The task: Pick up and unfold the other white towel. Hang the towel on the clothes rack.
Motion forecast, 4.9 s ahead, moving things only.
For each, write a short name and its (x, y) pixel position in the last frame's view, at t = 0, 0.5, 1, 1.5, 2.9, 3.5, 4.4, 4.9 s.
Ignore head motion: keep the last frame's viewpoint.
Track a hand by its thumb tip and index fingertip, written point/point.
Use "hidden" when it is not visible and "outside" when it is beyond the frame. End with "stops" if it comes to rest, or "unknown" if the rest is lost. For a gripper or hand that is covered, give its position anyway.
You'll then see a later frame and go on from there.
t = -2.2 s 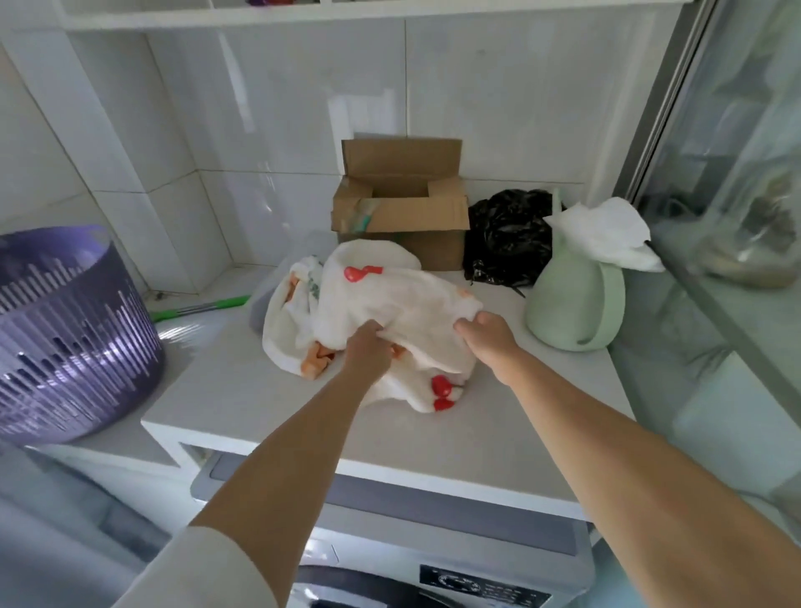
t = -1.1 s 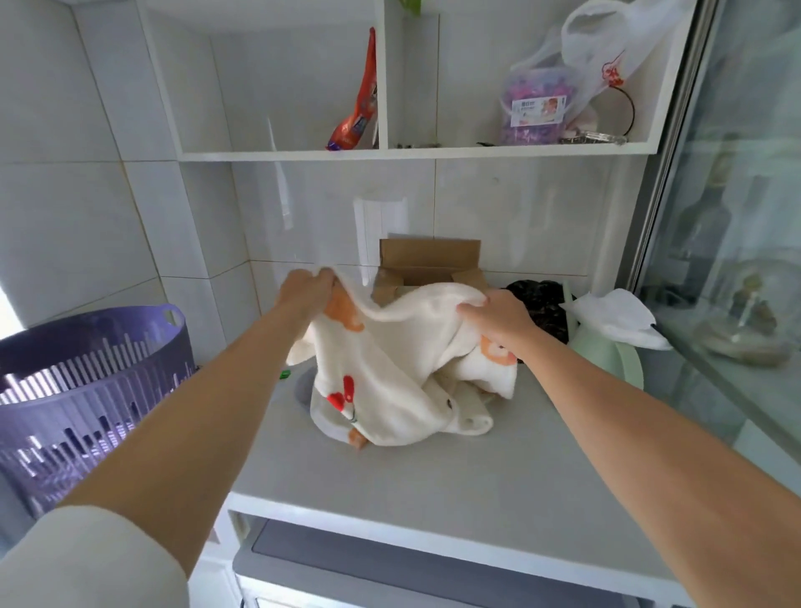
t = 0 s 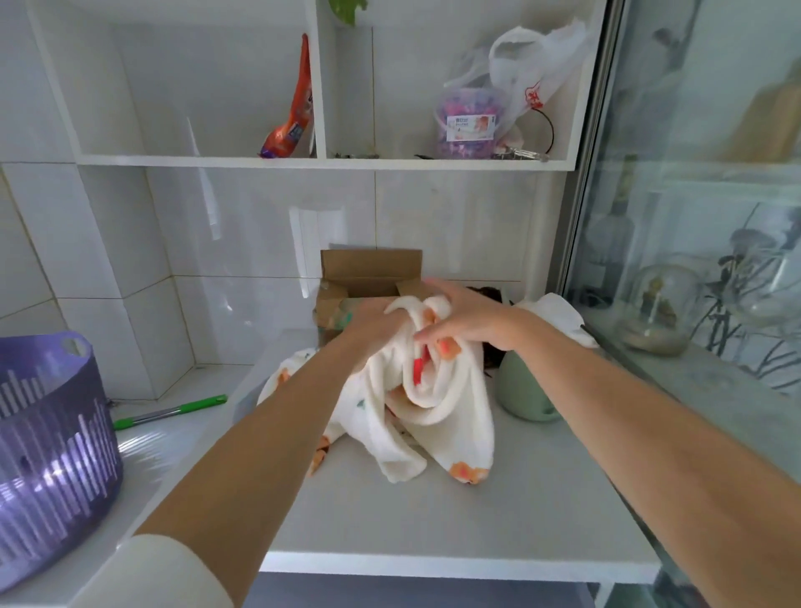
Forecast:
white towel with bear and cherry print: (416, 389) (426, 372) (419, 466) hidden hidden hidden hidden hidden
left hand: (406, 310)/(413, 313) (434, 408)/(415, 385) (417, 450)/(390, 439) unknown
right hand: (415, 344)/(405, 292) (473, 262)/(475, 286) (501, 389)/(497, 418) unknown

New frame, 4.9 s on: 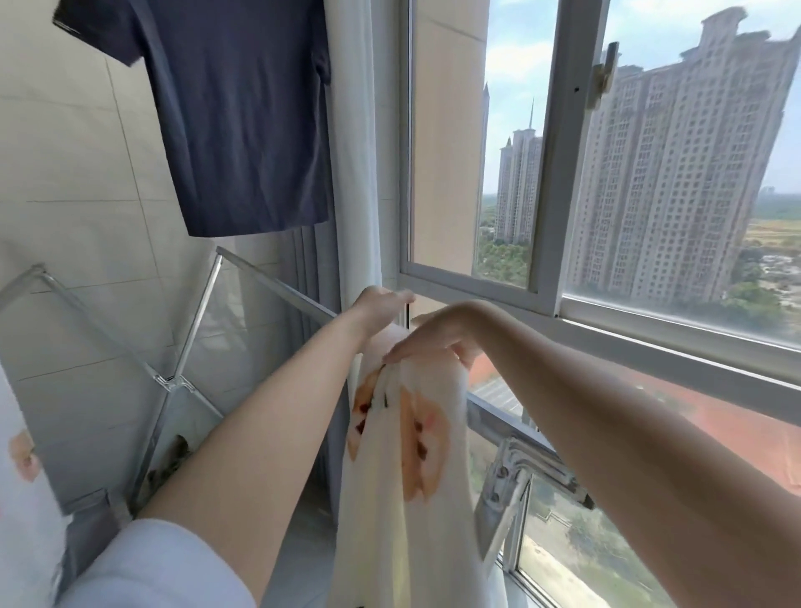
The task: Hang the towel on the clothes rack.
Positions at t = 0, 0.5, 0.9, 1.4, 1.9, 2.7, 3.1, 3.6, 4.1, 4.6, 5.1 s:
white towel with bear and cherry print: (407, 458) (396, 437) (357, 415) (364, 439) (365, 451) (384, 410) (362, 395) (340, 393) (368, 398) (388, 431) (399, 493)
left hand: (414, 294)/(399, 299) (360, 396)/(373, 398) (352, 308)/(350, 307) (309, 306)/(314, 314) (322, 310)/(331, 313) (318, 295)/(314, 292) (305, 304)/(303, 303) (300, 290)/(286, 280) (307, 298)/(311, 300) (335, 311)/(341, 315) (458, 384)/(449, 380)
right hand: (380, 365)/(409, 354) (393, 313)/(402, 318) (387, 303)/(416, 289) (398, 336)/(403, 334) (366, 341)/(351, 331) (347, 293)/(348, 292) (327, 288)/(331, 288) (308, 293)/(309, 272) (316, 307)/(321, 303) (355, 320)/(356, 315) (478, 391)/(456, 387)

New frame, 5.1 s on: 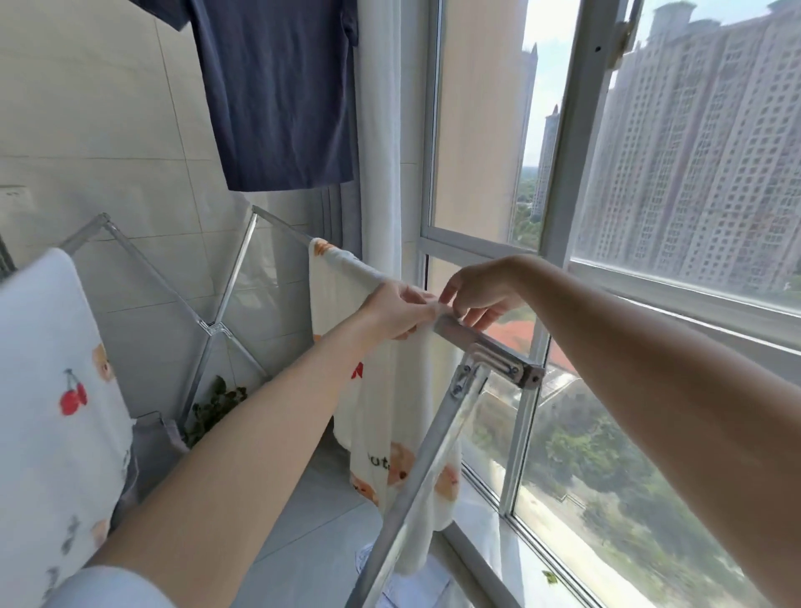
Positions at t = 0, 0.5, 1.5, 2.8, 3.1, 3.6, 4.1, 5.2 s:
white towel with bear and cherry print: (388, 389) (401, 395) (416, 411) (399, 391) (365, 351) (326, 307) (341, 327) (378, 366)
left hand: (441, 306)/(434, 303) (422, 292)/(414, 303) (442, 353)/(443, 353) (413, 292)/(411, 303) (368, 270)/(367, 282) (319, 240)/(317, 239) (343, 248)/(329, 237) (395, 270)/(365, 252)
right hand: (458, 315)/(443, 314) (452, 278)/(447, 280) (472, 323)/(458, 320) (420, 323)/(429, 311) (380, 286)/(383, 281) (345, 266)/(343, 256) (366, 288)/(372, 277) (420, 325)/(421, 317)

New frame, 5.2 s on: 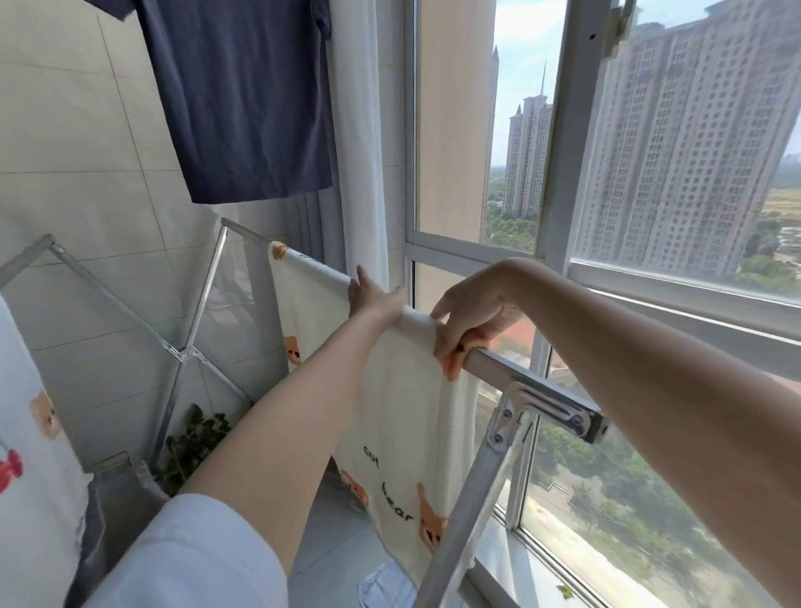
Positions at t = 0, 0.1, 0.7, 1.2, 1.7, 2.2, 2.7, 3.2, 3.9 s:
white towel with bear and cherry print: (388, 407) (389, 408) (385, 410) (400, 426) (390, 400) (400, 416) (419, 440) (404, 442) (399, 411)
left hand: (397, 289)/(359, 269) (399, 289)/(360, 263) (409, 423)/(413, 437) (529, 606)/outside (457, 587)/(428, 572) (449, 569)/(447, 574) (474, 595)/(465, 600) outside outside
right hand: (438, 357)/(433, 343) (442, 347)/(433, 344) (500, 487)/(485, 475) outside (472, 566)/(470, 532) (484, 569)/(503, 581) outside outside (496, 551)/(481, 542)

